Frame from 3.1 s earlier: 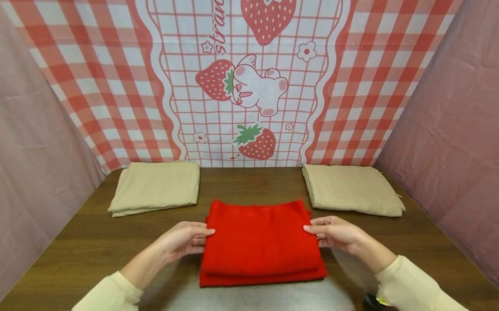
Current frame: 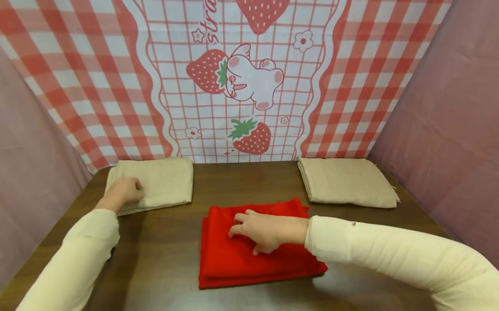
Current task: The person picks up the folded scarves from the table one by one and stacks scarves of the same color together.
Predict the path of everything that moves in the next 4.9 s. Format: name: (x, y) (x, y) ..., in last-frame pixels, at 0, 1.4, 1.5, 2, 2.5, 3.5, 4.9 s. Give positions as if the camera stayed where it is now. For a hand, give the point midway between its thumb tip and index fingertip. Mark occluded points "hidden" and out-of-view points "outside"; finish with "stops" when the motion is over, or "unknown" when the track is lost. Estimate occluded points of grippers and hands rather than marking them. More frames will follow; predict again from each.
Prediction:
red folded scarf: (260, 243) (334, 246) (339, 246) (360, 250) (366, 251) (357, 247) (358, 248)
left hand: (147, 192) (146, 192) (146, 192) (146, 193) (146, 192) (146, 193) (115, 194)
right hand: (246, 245) (318, 247) (322, 248) (342, 252) (348, 252) (344, 247) (283, 186)

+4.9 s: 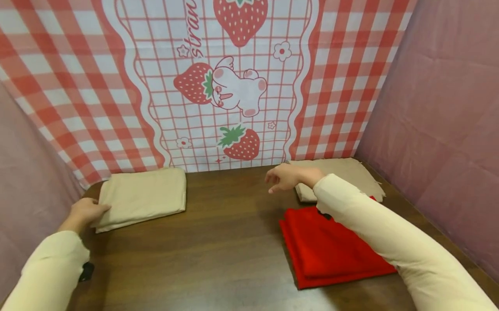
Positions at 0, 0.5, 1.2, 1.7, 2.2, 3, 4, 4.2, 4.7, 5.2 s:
light beige folded scarf: (143, 198) (147, 197) (152, 197) (165, 195) (180, 193) (186, 192) (200, 189) stops
right hand: (272, 187) (256, 181) (240, 182) (235, 183) (232, 186) (238, 182) (236, 184) (237, 183) (237, 181) (235, 178)

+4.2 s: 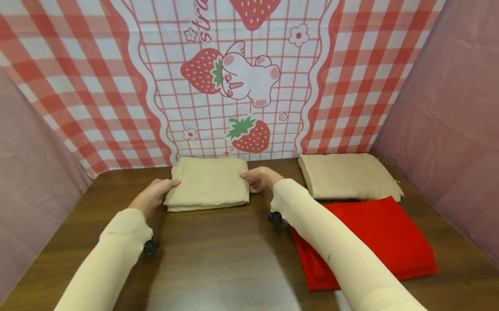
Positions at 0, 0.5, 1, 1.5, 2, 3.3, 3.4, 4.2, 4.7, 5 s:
light beige folded scarf: (209, 183) (208, 183) (210, 182) (209, 185) (208, 188) (213, 192) (213, 193) (215, 201) (215, 208) (217, 215)
left hand: (186, 183) (188, 179) (189, 176) (188, 177) (185, 180) (187, 182) (187, 182) (184, 188) (185, 196) (184, 201)
right hand: (246, 178) (245, 175) (243, 172) (245, 171) (248, 175) (255, 179) (255, 180) (258, 188) (259, 195) (260, 199)

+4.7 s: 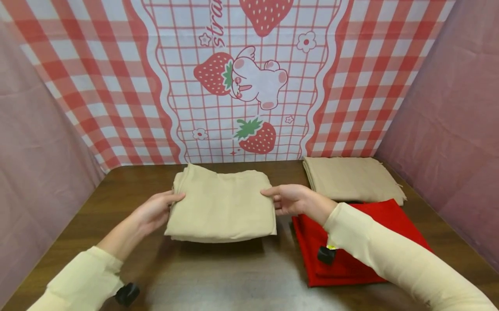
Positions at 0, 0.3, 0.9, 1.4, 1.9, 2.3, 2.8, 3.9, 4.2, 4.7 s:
light beige folded scarf: (222, 204) (224, 211) (225, 220) (226, 226) (226, 230) (228, 234) (228, 236) (232, 241) stops
left hand: (194, 192) (193, 196) (195, 209) (196, 215) (194, 218) (194, 222) (195, 224) (196, 219) (213, 219) (226, 233)
right hand: (265, 193) (266, 197) (268, 207) (269, 213) (268, 216) (270, 222) (271, 224) (283, 211) (287, 195) (312, 165)

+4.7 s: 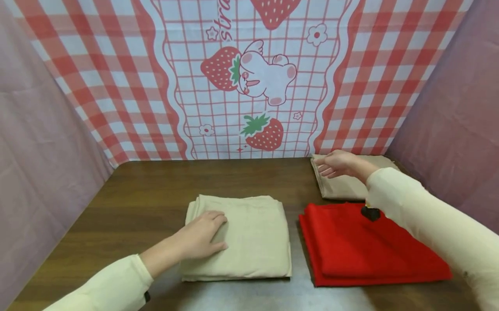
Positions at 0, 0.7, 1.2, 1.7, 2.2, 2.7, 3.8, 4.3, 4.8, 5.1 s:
tan fringed folded scarf: (361, 178) (361, 178) (358, 177) (351, 177) (343, 177) (336, 175) (315, 176) (309, 174) (303, 175) (296, 175)
right hand: (320, 163) (350, 169) (347, 175) (337, 176) (329, 176) (324, 174) (304, 174) (300, 175) (292, 175) (289, 176)

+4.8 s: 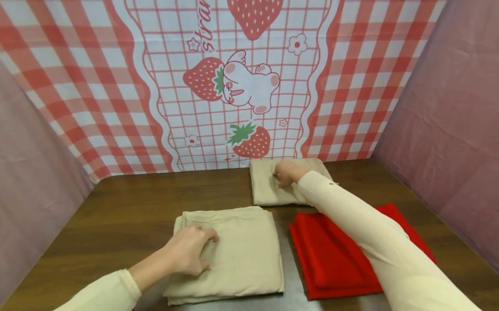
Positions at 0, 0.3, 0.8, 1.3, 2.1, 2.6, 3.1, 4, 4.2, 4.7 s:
tan fringed folded scarf: (291, 181) (284, 182) (274, 184) (269, 183) (262, 185) stops
left hand: (219, 253) (219, 253) (218, 253) (218, 254) (218, 251) (222, 215) (225, 177) (223, 175) (223, 176) (225, 180)
right hand: (280, 182) (277, 183) (266, 184) (262, 183) (253, 186) (253, 181) (268, 169) (290, 162) (294, 166) (299, 173)

